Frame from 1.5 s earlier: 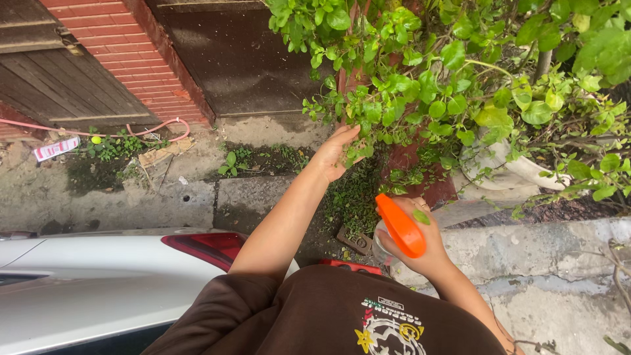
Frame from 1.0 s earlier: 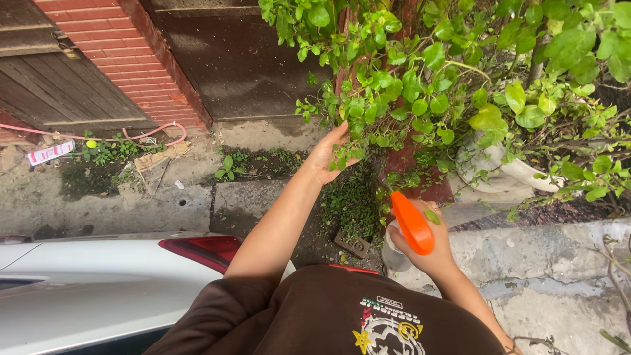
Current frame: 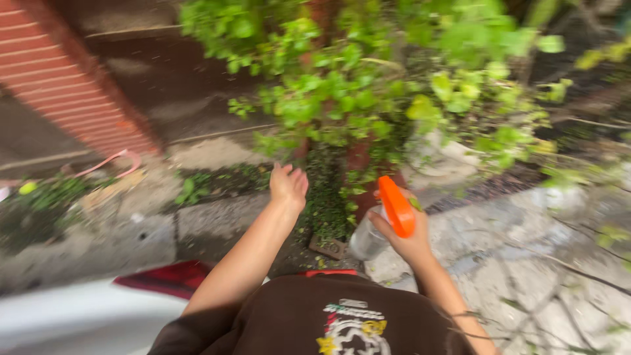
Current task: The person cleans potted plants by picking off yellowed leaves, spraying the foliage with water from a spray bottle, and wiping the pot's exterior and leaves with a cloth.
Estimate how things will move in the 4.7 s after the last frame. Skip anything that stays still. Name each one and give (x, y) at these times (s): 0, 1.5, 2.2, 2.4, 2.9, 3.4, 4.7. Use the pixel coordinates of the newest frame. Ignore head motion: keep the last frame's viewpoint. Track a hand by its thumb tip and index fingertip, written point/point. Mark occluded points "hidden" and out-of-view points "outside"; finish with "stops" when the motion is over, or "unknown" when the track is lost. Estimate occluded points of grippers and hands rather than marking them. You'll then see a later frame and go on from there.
clear spray bottle with orange trigger head: (385, 219) (475, 270) (448, 263) (449, 260) (411, 247) (395, 234) (621, 291)
left hand: (283, 161)/(297, 163) (456, 117)/(468, 106) (434, 113)/(443, 114) (417, 114)/(434, 118) (375, 118)/(384, 108) (358, 112)/(370, 94) (388, 130)/(393, 109)
right hand: (370, 215)/(380, 193) (457, 260)/(476, 238) (418, 256)/(430, 235) (416, 256)/(434, 219) (383, 247)/(390, 219) (372, 248)/(385, 199) (617, 280)/outside

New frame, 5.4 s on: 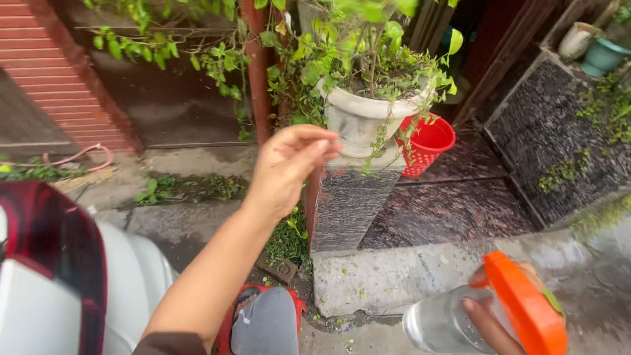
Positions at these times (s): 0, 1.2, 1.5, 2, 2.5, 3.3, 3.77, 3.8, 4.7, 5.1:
clear spray bottle with orange trigger head: (488, 311) (610, 224) (610, 182) (591, 139) (514, 84) (499, 44) (489, 49) (491, 50) (471, 47) (468, 46)
left hand: (323, 140)/(329, 129) (460, 107)/(459, 95) (495, 110)/(484, 96) (471, 121)/(460, 114) (429, 87)/(412, 95) (423, 95)/(411, 99) (450, 90)/(443, 92) (451, 88)/(443, 90) (411, 39)/(408, 30) (429, 21)/(429, 20)
right hand: (470, 299)/(483, 274) (585, 227)/(584, 198) (595, 182)/(594, 166) (581, 139)/(576, 127) (508, 88)/(502, 79) (498, 51)/(490, 44) (489, 53)/(485, 50) (491, 53)/(487, 50) (470, 53)/(461, 44) (466, 50)/(456, 44)

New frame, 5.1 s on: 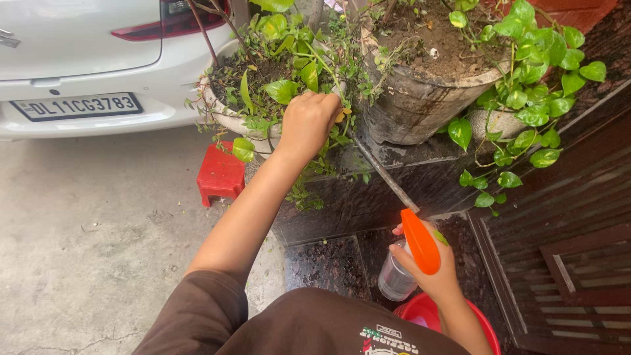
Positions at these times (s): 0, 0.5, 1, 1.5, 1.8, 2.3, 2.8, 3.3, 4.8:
clear spray bottle with orange trigger head: (409, 256) (410, 246) (392, 232) (396, 249) (397, 255) (398, 253) (397, 253) (399, 187) (345, 220)
left hand: (336, 109)/(333, 106) (340, 168)/(335, 169) (325, 170)/(321, 171) (322, 168)/(318, 169) (323, 169)/(319, 170) (320, 169)/(317, 170) (321, 170)/(317, 171) (323, 170)/(320, 170) (359, 260)/(343, 213)
right hand: (393, 250)/(401, 227) (394, 240)/(398, 216) (375, 231)/(377, 207) (381, 250)/(382, 227) (383, 250)/(385, 237) (387, 244)/(391, 234) (383, 244)/(388, 232) (385, 173)/(392, 161) (447, 315)/(459, 302)

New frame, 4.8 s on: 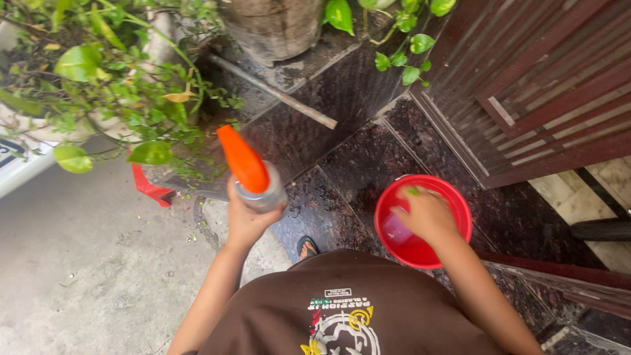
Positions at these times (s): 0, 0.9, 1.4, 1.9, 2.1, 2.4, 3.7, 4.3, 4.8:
clear spray bottle with orange trigger head: (252, 176) (337, 181) (340, 146) (301, 127) (299, 116) (306, 115) (514, 26) outside outside
brown slatted metal gate door: (562, 288) outside (594, 318) (593, 334) (601, 346) outside hidden hidden hidden
left hand: (285, 208)/(248, 169) (371, 210)/(327, 176) (362, 181)/(330, 133) (328, 164)/(298, 118) (326, 156)/(298, 110) (335, 151)/(310, 106) (536, 66)/(495, 8) (524, 47)/outside (478, 32)/outside
right hand: (392, 211)/(401, 194) (568, 290)/(587, 286) (545, 329)/(587, 333) outside outside outside (572, 181)/(574, 148) outside outside

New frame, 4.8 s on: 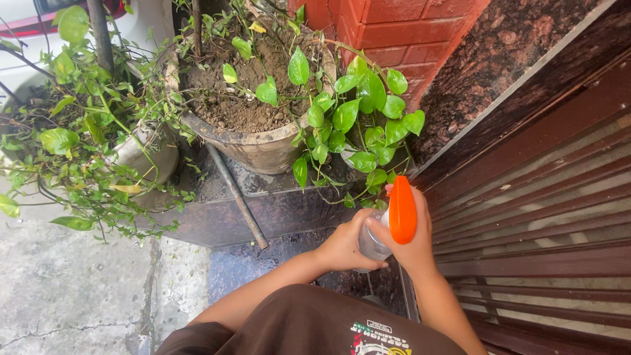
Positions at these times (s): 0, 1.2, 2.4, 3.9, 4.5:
clear spray bottle with orange trigger head: (389, 223) (415, 236) (437, 240) (437, 274) (434, 270)
left hand: (382, 267)/(378, 212) (404, 273)/(402, 218) (354, 171)/(348, 148) (401, 173)/(399, 168) (401, 169)/(397, 167)
right hand: (372, 221)/(393, 191) (400, 238)/(408, 211) (418, 243)/(426, 222) (416, 276)/(424, 259) (415, 272)/(424, 249)

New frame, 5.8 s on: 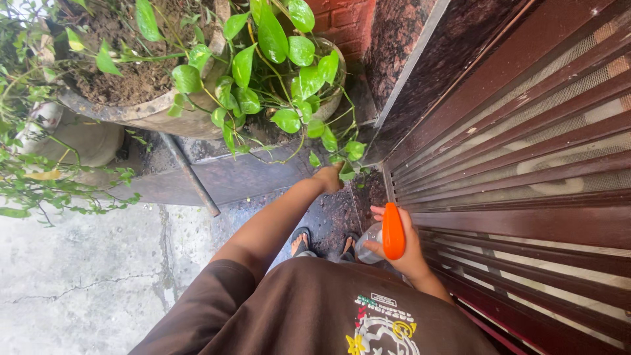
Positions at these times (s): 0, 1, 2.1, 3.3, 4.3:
clear spray bottle with orange trigger head: (385, 238) (407, 244) (405, 245) (427, 258) (432, 248)
left hand: (340, 182)/(340, 154) (373, 148)/(372, 152) (330, 157)/(325, 150) (354, 153)/(341, 145) (355, 158)/(361, 165)
right hand: (365, 246)/(384, 206) (392, 248)/(400, 218) (392, 245)/(397, 221) (415, 259)/(420, 241) (419, 249)/(426, 228)

